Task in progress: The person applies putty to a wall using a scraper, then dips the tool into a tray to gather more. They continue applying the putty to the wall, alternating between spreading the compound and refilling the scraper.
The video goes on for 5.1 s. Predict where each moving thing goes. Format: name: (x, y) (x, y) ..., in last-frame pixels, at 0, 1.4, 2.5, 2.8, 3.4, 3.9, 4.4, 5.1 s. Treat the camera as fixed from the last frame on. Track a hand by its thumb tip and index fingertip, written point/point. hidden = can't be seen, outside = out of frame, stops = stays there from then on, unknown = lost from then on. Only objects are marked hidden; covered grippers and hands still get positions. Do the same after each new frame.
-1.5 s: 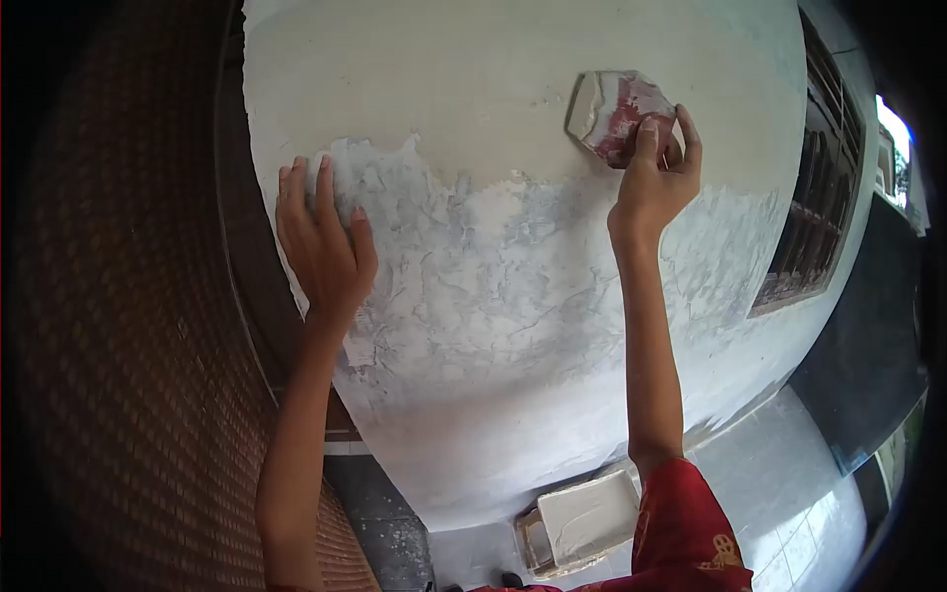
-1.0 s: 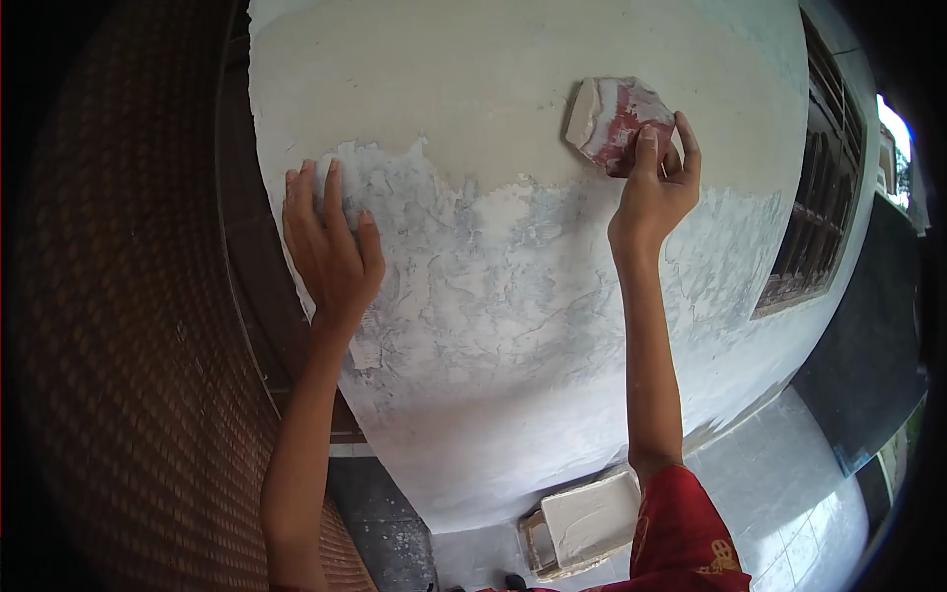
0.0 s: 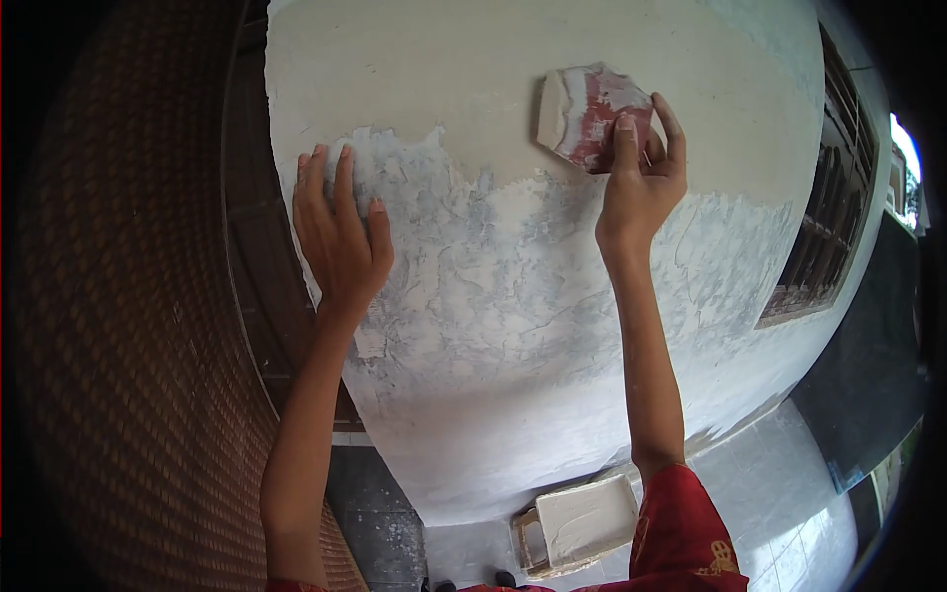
red putty scraper: (593, 117) (646, 149) (608, 139) (595, 139) (650, 148) (644, 145) (630, 162) (661, 179)
right hand: (626, 119)/(649, 97) (677, 155)/(698, 142) (642, 143)/(663, 118) (625, 141)/(648, 119) (671, 156)/(692, 138) (671, 150)/(691, 134) (658, 169)/(679, 151) (688, 190)/(712, 173)

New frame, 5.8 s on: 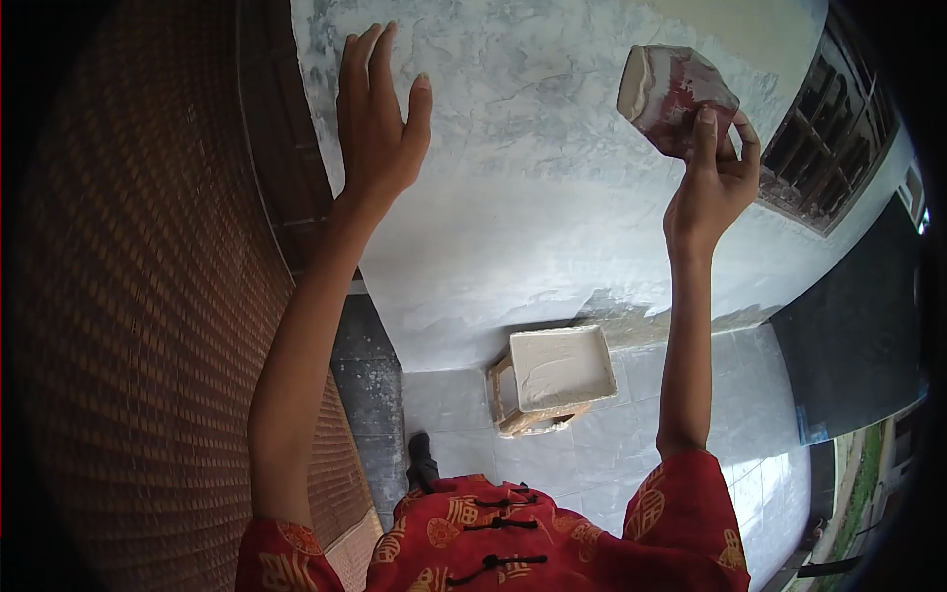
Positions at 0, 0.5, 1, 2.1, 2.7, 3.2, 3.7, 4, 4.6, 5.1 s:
red putty scraper: (676, 99) (734, 296) (678, 353) (601, 382) (594, 386) (591, 388) (592, 386) (601, 376) (618, 315) (671, 208)
left hand: (426, 80)/(393, 27) (581, 309)/(565, 266) (588, 366)/(577, 339) (569, 408)/(557, 418) (580, 399)/(570, 405) (579, 400)/(573, 402) (578, 400)/(574, 404) (575, 401)/(566, 409) (562, 344)/(535, 337) (547, 244)/(517, 206)
right hand: (706, 111)/(719, 104) (751, 304)/(757, 293) (687, 355)/(694, 346) (607, 378)/(602, 373) (599, 383)/(594, 378) (597, 383)/(590, 379) (598, 381)/(590, 377) (607, 369)/(601, 361) (631, 315)/(626, 308) (694, 216)/(681, 202)

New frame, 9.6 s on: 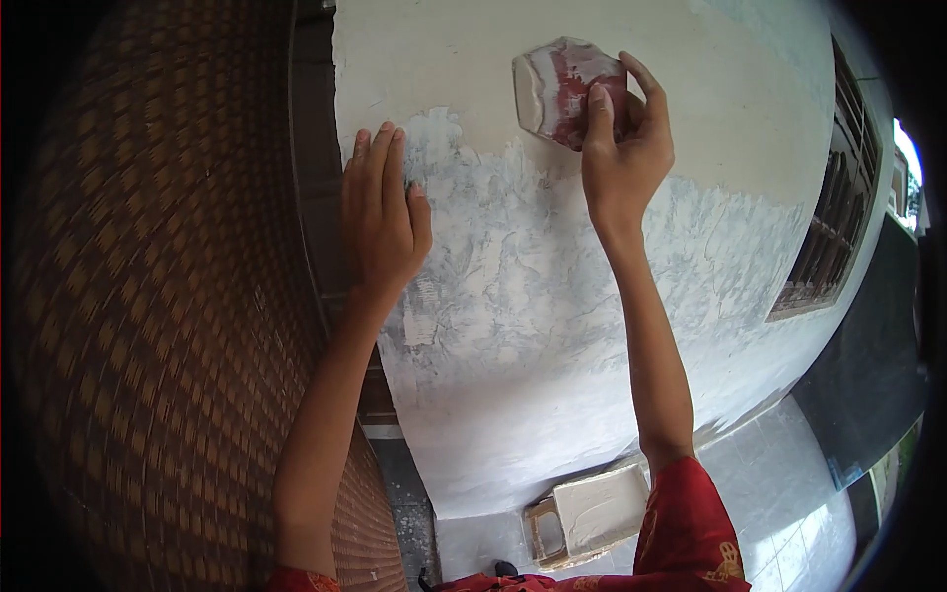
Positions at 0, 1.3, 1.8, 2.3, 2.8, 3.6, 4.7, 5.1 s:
red putty scraper: (568, 93) (511, 116) (525, 121) (566, 102) (635, 108) (522, 123) (657, 131) (659, 117)
right hand: (597, 93)/(618, 61) (545, 110)/(563, 74) (554, 121)/(573, 85) (599, 106)/(616, 78) (663, 116)/(683, 97) (548, 123)/(567, 91) (683, 141)/(701, 123) (682, 124)/(697, 105)

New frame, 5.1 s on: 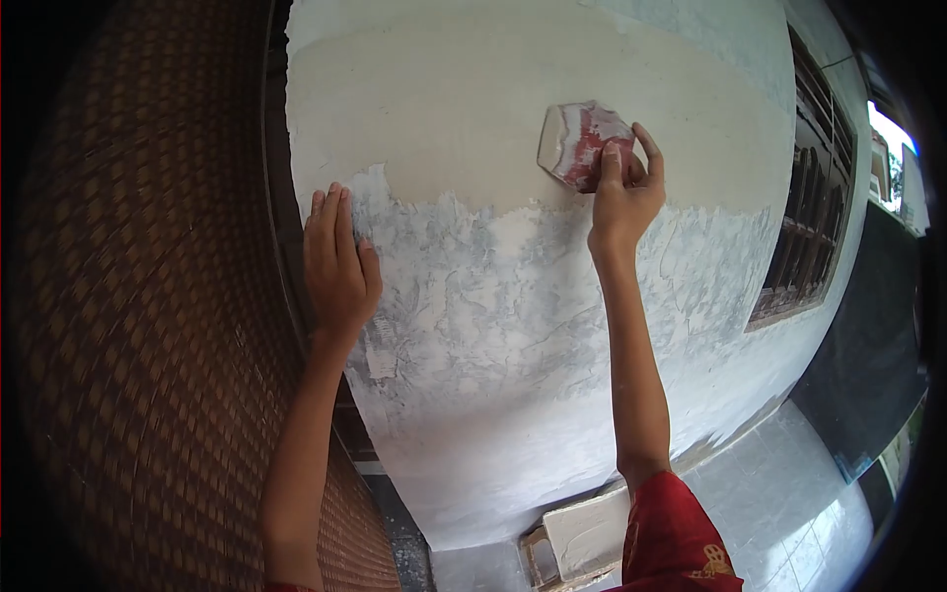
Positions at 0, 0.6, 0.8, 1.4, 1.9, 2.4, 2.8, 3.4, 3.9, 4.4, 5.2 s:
red putty scraper: (586, 145) (609, 147) (441, 157) (432, 163) (432, 163) (459, 171) (478, 175) (553, 172) (544, 147) (493, 173) (501, 173)
right hand: (608, 148)/(625, 126) (626, 147)/(647, 130) (475, 151)/(491, 117) (460, 160)/(479, 124) (459, 158)/(473, 123) (485, 168)/(501, 135) (503, 173)/(520, 140) (579, 175)/(599, 150) (569, 149)/(588, 125) (518, 173)/(537, 144) (527, 173)/(546, 144)

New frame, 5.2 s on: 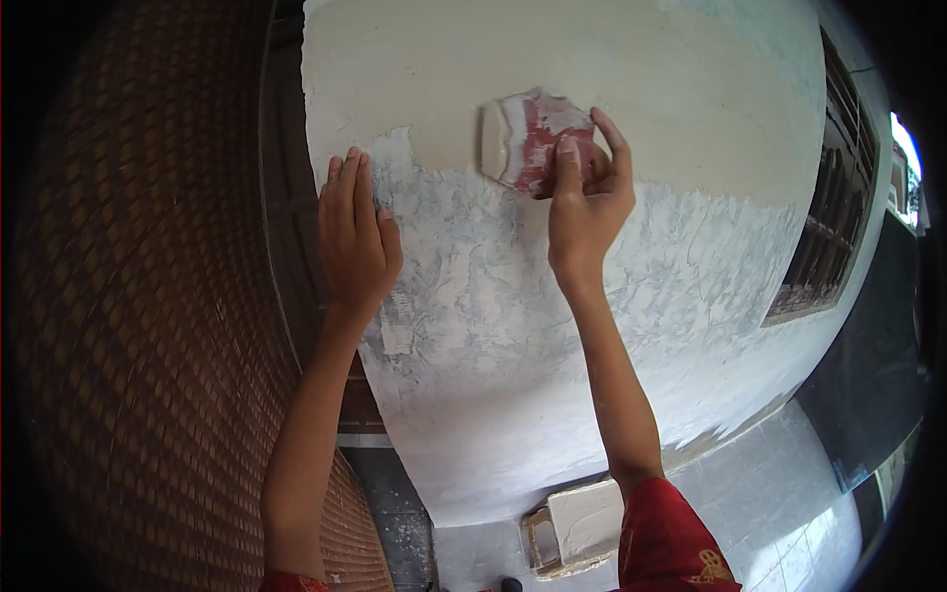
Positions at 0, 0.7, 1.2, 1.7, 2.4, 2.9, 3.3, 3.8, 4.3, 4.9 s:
red putty scraper: (537, 142) (467, 150) (495, 158) (477, 136) (600, 139) (547, 158) (630, 203) (699, 313) (815, 446) (824, 488)
right hand: (565, 144)/(586, 115) (492, 148)/(508, 113) (527, 158)/(548, 124) (505, 136)/(523, 102) (627, 143)/(649, 122) (575, 160)/(593, 132) (664, 213)/(690, 184) (734, 335)/(758, 296) (830, 463)/(842, 435) (837, 497)/(842, 480)

